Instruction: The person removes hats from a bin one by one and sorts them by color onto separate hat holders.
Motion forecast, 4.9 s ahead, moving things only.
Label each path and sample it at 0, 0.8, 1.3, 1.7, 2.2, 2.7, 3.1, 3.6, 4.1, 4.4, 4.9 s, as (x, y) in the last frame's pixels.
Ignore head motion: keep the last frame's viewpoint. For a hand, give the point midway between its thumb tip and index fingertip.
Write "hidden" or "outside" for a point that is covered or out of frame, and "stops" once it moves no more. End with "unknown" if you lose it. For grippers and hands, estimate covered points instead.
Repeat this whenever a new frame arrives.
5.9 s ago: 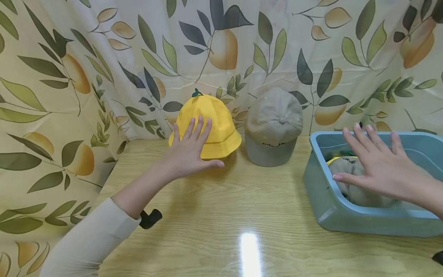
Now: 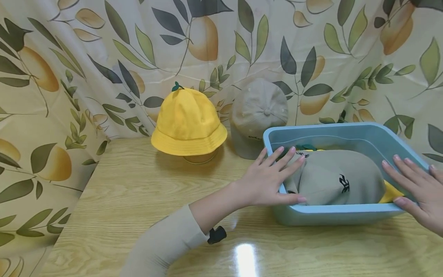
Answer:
blue plastic bin: (346, 174) (331, 175) (322, 176) (319, 176) (308, 177) (299, 179) (290, 179) (279, 182) (267, 183) (261, 184) (254, 185)
gray baseball cap with black letter R: (336, 178) (319, 181) (309, 182) (307, 182) (295, 183) (286, 185) (277, 186) (266, 188) (255, 190) (249, 191) (241, 191)
yellow bucket hat with green sprout: (390, 192) (375, 193) (366, 195) (363, 194) (352, 196) (344, 197) (336, 198) (325, 200) (313, 203) (307, 205) (299, 206)
left hand: (312, 177) (293, 181) (283, 182) (280, 184) (267, 185) (257, 185) (248, 186) (234, 188) (220, 190) (212, 192) (203, 192)
right hand: (392, 178) (371, 184) (362, 190) (366, 189) (354, 191) unknown

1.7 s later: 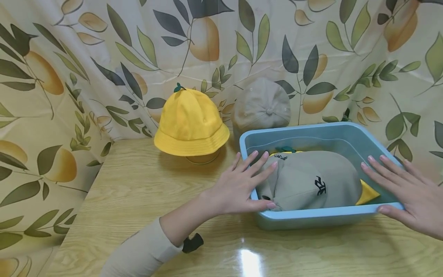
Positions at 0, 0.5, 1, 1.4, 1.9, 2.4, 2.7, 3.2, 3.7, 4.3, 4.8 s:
blue plastic bin: (322, 175) (311, 177) (302, 178) (292, 179) (282, 181) (270, 183) (263, 183) (256, 184) stops
gray baseball cap with black letter R: (309, 182) (298, 183) (288, 185) (279, 186) (268, 188) (257, 190) (251, 191) (243, 191) stops
yellow bucket hat with green sprout: (368, 193) (356, 196) (347, 197) (339, 198) (328, 200) (316, 202) (309, 204) (302, 205) (300, 200) stops
left hand: (282, 183) (269, 185) (259, 185) (250, 186) (236, 188) (222, 190) (214, 192) (205, 193) (200, 190) unknown
right hand: (371, 188) (358, 190) unknown

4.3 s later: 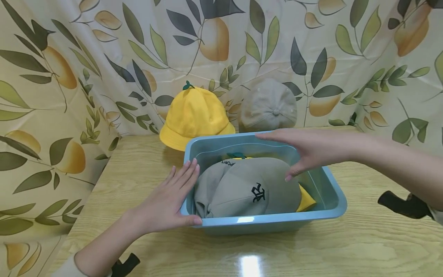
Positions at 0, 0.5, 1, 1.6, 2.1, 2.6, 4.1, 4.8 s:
gray baseball cap with black letter R: (248, 188) (248, 188) (246, 189) (247, 189) (249, 183) (253, 169) (263, 124) (265, 120)
right hand: (277, 157) (245, 175) (240, 190) (245, 190) (250, 175) (259, 153) (276, 91) (285, 87)

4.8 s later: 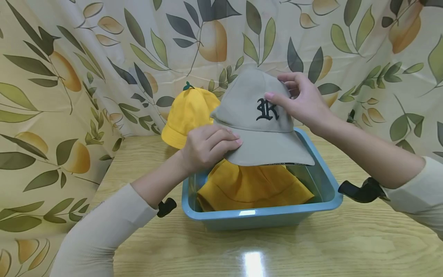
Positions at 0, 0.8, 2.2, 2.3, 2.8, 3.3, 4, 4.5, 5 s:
gray baseball cap with black letter R: (260, 117) (242, 85) (267, 59) (268, 63) (269, 84) (271, 95) (272, 109) stops
left hand: (246, 139) (224, 99) (253, 72) (255, 79) (262, 96) (269, 110) (271, 127) (270, 136) (257, 150)
right hand: (280, 86) (285, 109) (306, 72) (306, 78) (305, 100) (308, 115) (309, 134) (305, 142) (296, 139)

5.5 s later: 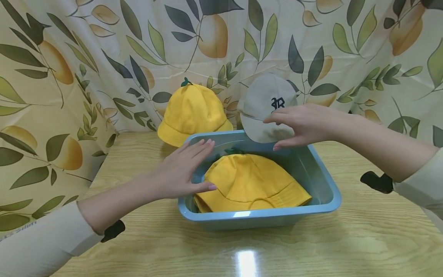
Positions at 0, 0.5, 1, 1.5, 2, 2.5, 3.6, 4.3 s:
yellow bucket hat with green sprout: (250, 184) (250, 184) (250, 184) (247, 190) (240, 186) (235, 178) (225, 150) (201, 115)
left hand: (223, 163) (208, 181) (213, 188) unknown
right hand: (277, 137) (245, 147) (230, 170) (224, 182) (240, 177) (245, 163) (238, 117) (235, 91)

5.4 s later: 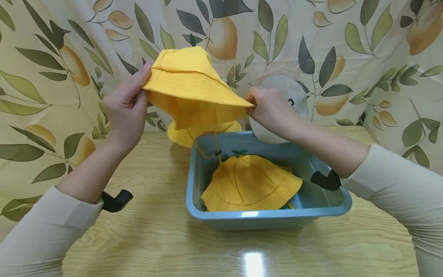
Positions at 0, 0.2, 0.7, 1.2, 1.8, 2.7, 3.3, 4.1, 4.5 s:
yellow bucket hat with green sprout: (194, 87) (193, 86) (184, 77) (157, 44) (175, 56) (200, 104) (202, 108) stops
left hand: (159, 75) (156, 87) (147, 111) unknown
right hand: (255, 106) (257, 99) (253, 80) (238, 47) (237, 56) (248, 114) (246, 123) (243, 123) (233, 137)

